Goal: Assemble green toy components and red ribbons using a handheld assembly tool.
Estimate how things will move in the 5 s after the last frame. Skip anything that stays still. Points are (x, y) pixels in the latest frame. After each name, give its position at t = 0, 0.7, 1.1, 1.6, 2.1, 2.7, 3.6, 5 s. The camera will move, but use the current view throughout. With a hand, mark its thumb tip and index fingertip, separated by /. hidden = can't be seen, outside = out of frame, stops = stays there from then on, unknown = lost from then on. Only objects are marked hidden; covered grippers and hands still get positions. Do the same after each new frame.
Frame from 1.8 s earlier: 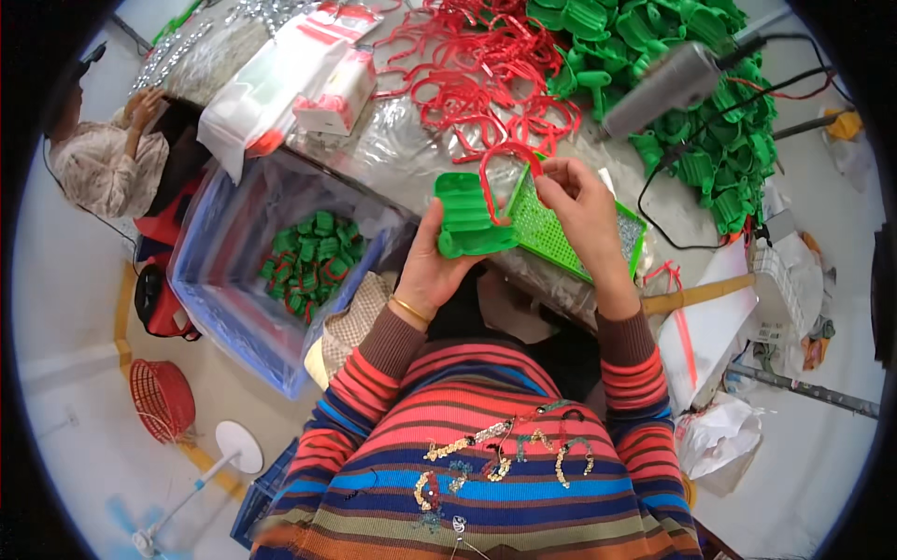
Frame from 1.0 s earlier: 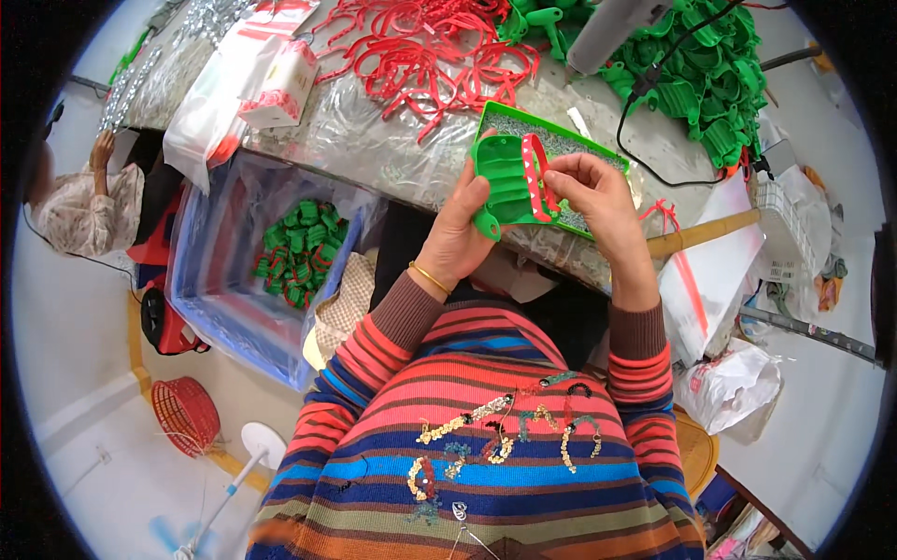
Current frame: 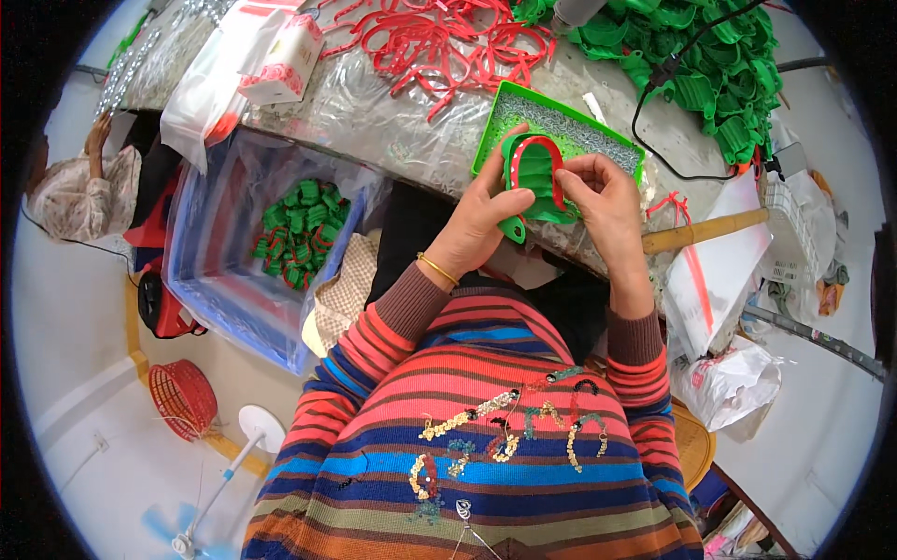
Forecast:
green plastic toy shell: (534, 182) (515, 208) (522, 211) (530, 237) (530, 235) (528, 236) (532, 236) hidden
red U-shaped plastic strip: (535, 139) (522, 156) (529, 163) (540, 192) (539, 191) (535, 191) (538, 192) hidden
gray electric screwdriver: (577, 10) (577, 10) (573, 26) (701, 92) (641, 122) (633, 126) (666, 143) (640, 125)
left hand: (534, 195)/(526, 132) (474, 177)/(547, 184) (490, 186)/(548, 191) (506, 208)/(559, 221) stops
right hand: (561, 173)/(563, 172) (701, 69)/(713, 66) outside (635, 77)/(643, 65) (590, 115)/(596, 106) (583, 118)/(590, 110) (590, 128)/(593, 112) (583, 115)/(592, 107)

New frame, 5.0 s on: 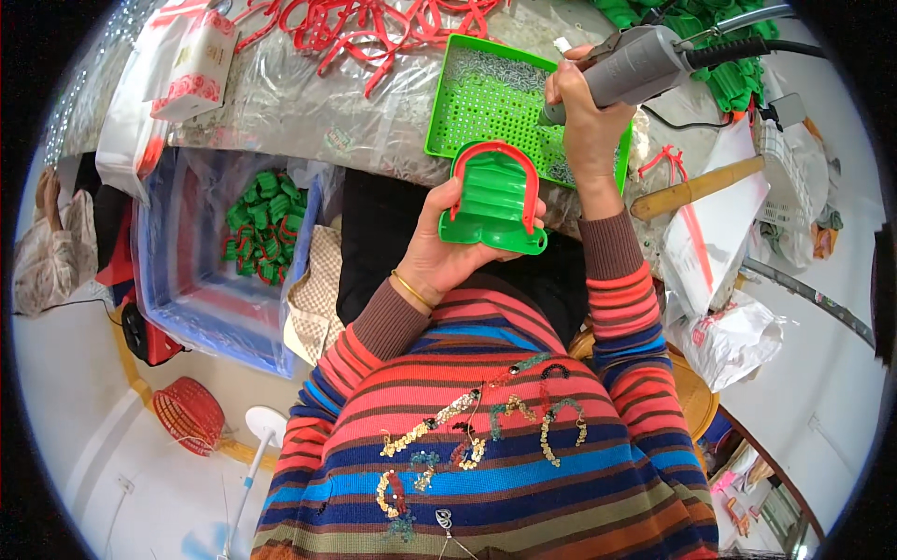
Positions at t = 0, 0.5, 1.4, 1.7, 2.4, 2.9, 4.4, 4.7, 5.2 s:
green plastic toy shell: hidden (495, 198) (502, 199) (490, 198) (485, 190) (487, 187) (489, 225) (386, 216) hidden
red U-shaped plastic strip: hidden (495, 140) (501, 139) (486, 140) (484, 133) (482, 129) (528, 223) (381, 160) hidden
gray electric screwdriver: (626, 73) (699, 97) (705, 204) (787, 228) (609, 56) (688, 78) (630, 110) (764, 203) (669, 1)
right hand: (558, 66)/(569, 56) (629, 69)/(622, 47) (602, 168)/(611, 146) (700, 168)/(692, 106) (542, 52)/(549, 41) (591, 41)/(592, 20) (471, 158)/(465, 127) (613, 245)/(612, 87) (785, 116)/outside

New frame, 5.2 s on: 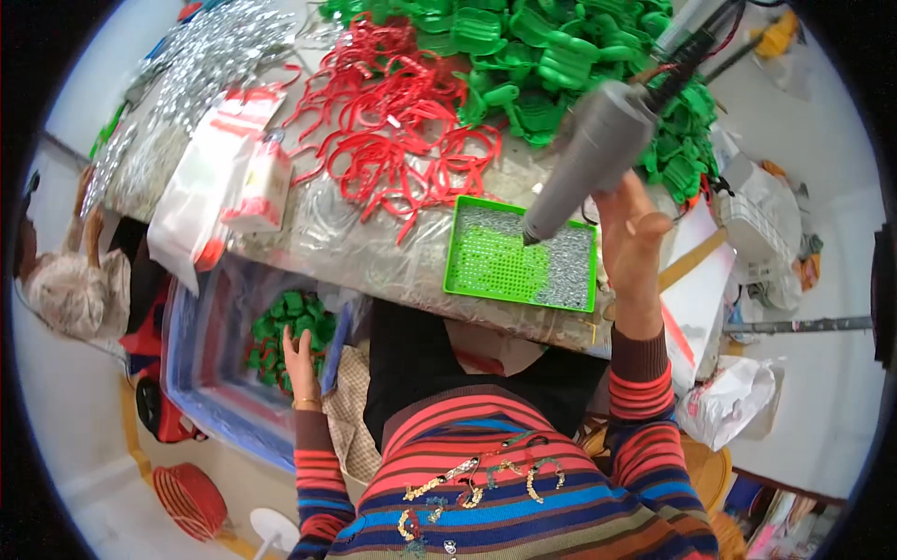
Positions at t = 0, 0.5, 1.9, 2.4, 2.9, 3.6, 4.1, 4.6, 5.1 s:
gray electric screwdriver: (591, 157) (561, 79) stops
green plastic toy shell: hidden (630, 146) (430, 327) (453, 294) (428, 279) (406, 258) (402, 214) (466, 267) (485, 283)
red U-shaped plastic strip: hidden hidden hidden (421, 153) (404, 177) (446, 203) (457, 220) (430, 258) (463, 272)
left hand: (301, 334)/(288, 328) (364, 319)/(363, 305) (366, 331)/(415, 314) (371, 313)/(418, 300) (362, 283)/(408, 272) (364, 266)/(378, 251) (381, 233)/(371, 209) (381, 276)/(439, 263) (440, 309)/(450, 259)
right hand: (656, 220)/(587, 148) (642, 148)/(653, 148) (408, 203)/(416, 191) (431, 141)/(434, 125) (434, 176)/(422, 163) (471, 207)/(467, 198) (480, 222)/(481, 214) (453, 256)/(451, 246) (494, 293)/(496, 283)

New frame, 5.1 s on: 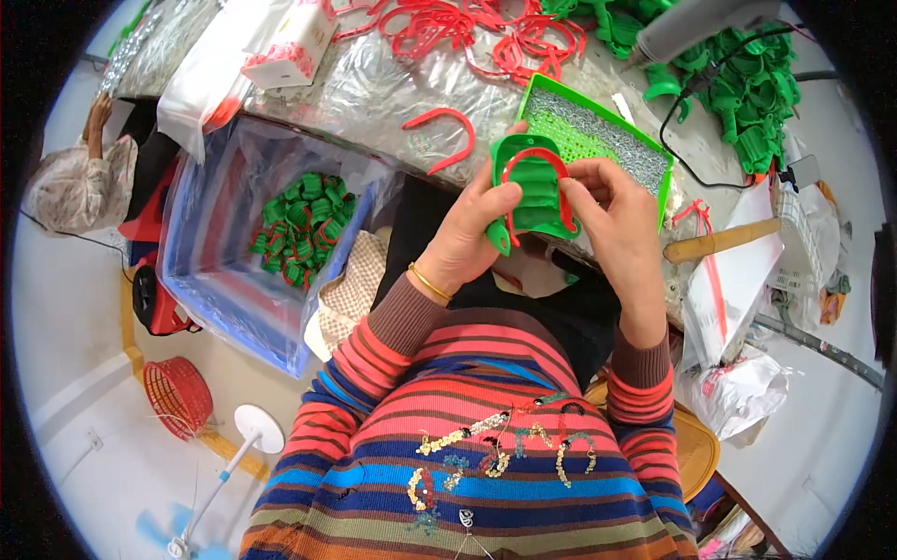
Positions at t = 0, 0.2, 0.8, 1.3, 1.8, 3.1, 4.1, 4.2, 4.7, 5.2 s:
gray electric screwdriver: (694, 24) (694, 24) (694, 24) (694, 24) (694, 24) (671, 115) (714, 132) (708, 131) (699, 134) (740, 161)
green plastic toy shell: (530, 192) (532, 191) (545, 198) (549, 203) (533, 233) (560, 236) (558, 225) stops
red U-shaped plastic strip: (535, 151) (559, 150) (563, 151) (556, 157) (541, 183) (571, 188) (566, 179) stops
left hand: (509, 178)/(522, 133) (498, 187)/(522, 137) (525, 201)/(538, 141) (551, 216)/(539, 145) (507, 209)/(547, 183) (536, 202)/(589, 220) (533, 191)/(581, 206) stops
right hand: (568, 184)/(570, 174) (580, 181)/(579, 177) (578, 180)/(575, 180) (576, 185)/(579, 185) (647, 136)/(661, 118) (628, 95)/(632, 92) (671, 98)/(666, 91) (661, 99)/(657, 90) (642, 104)/(642, 98) (687, 108)/(678, 102)

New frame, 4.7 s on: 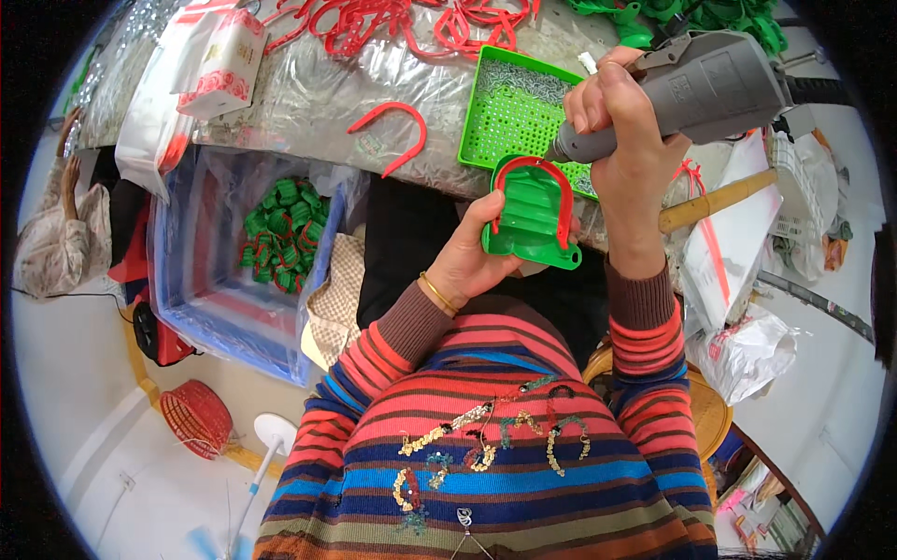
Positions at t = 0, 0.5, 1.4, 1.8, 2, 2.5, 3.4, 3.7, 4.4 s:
gray electric screwdriver: (680, 98) (736, 137) (633, 67) (633, 66) (632, 65) (705, 95) (699, 182) (746, 229) (621, 63)
green plastic toy shell: (531, 217) (526, 216) (514, 209) (514, 207) (513, 206) (513, 202) (520, 201) (517, 213) (512, 213)
red U-shaped plastic strip: (534, 161) (529, 161) (518, 155) (517, 153) (516, 152) (515, 148) (523, 144) (517, 155) (515, 158)
left hand: (498, 185)/(558, 188) (495, 183)/(557, 193) (477, 176)/(543, 182) unknown
right hand: (603, 69)/(604, 61) (661, 72)/(648, 64) (572, 53)/(578, 49) (571, 54)/(579, 49) (571, 51)/(579, 47) (646, 64)/(639, 58) (630, 153)/(618, 145) (688, 194)/(675, 156) (555, 51)/(563, 47)

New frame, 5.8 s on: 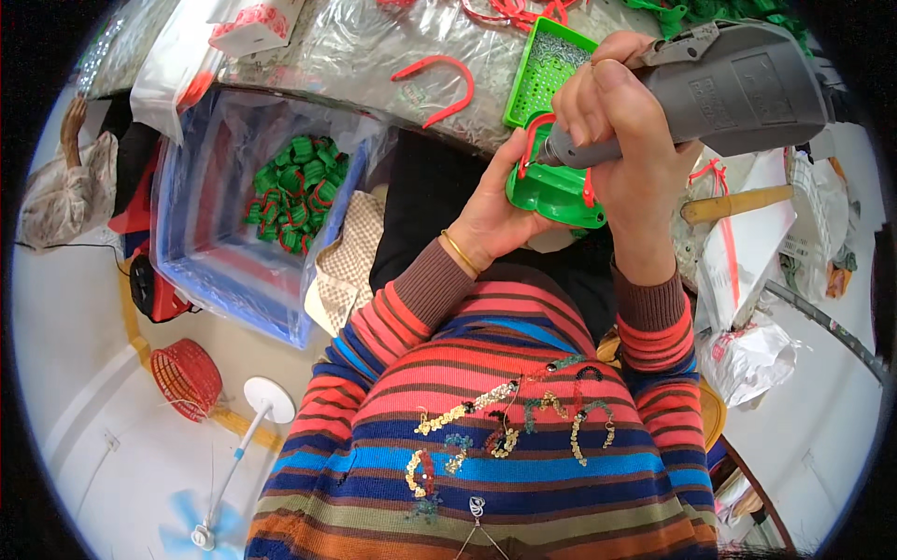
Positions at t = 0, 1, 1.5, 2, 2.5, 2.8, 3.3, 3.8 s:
green plastic toy shell: (554, 189) (357, 185) hidden hidden hidden hidden hidden hidden
red U-shaped plastic strip: (541, 120) (345, 146) hidden hidden hidden hidden hidden hidden
green plastic toy shell: hidden hidden hidden hidden hidden (621, 3) (666, 114) (485, 232)
left hand: (514, 128)/(571, 139) (316, 172)/(361, 157) (317, 168)/(318, 162) (417, 153)/(420, 142) (443, 144)/(448, 133) (452, 151)/(458, 141) (507, 138)/(547, 136) (452, 143)/(531, 173)
right hand: (613, 69)/(598, 53) (754, 43)/outside (789, 44)/outside outside (637, 5)/(639, 5) (658, 5)/(656, 4) (643, 173)/(652, 160) (567, 264)/(551, 264)

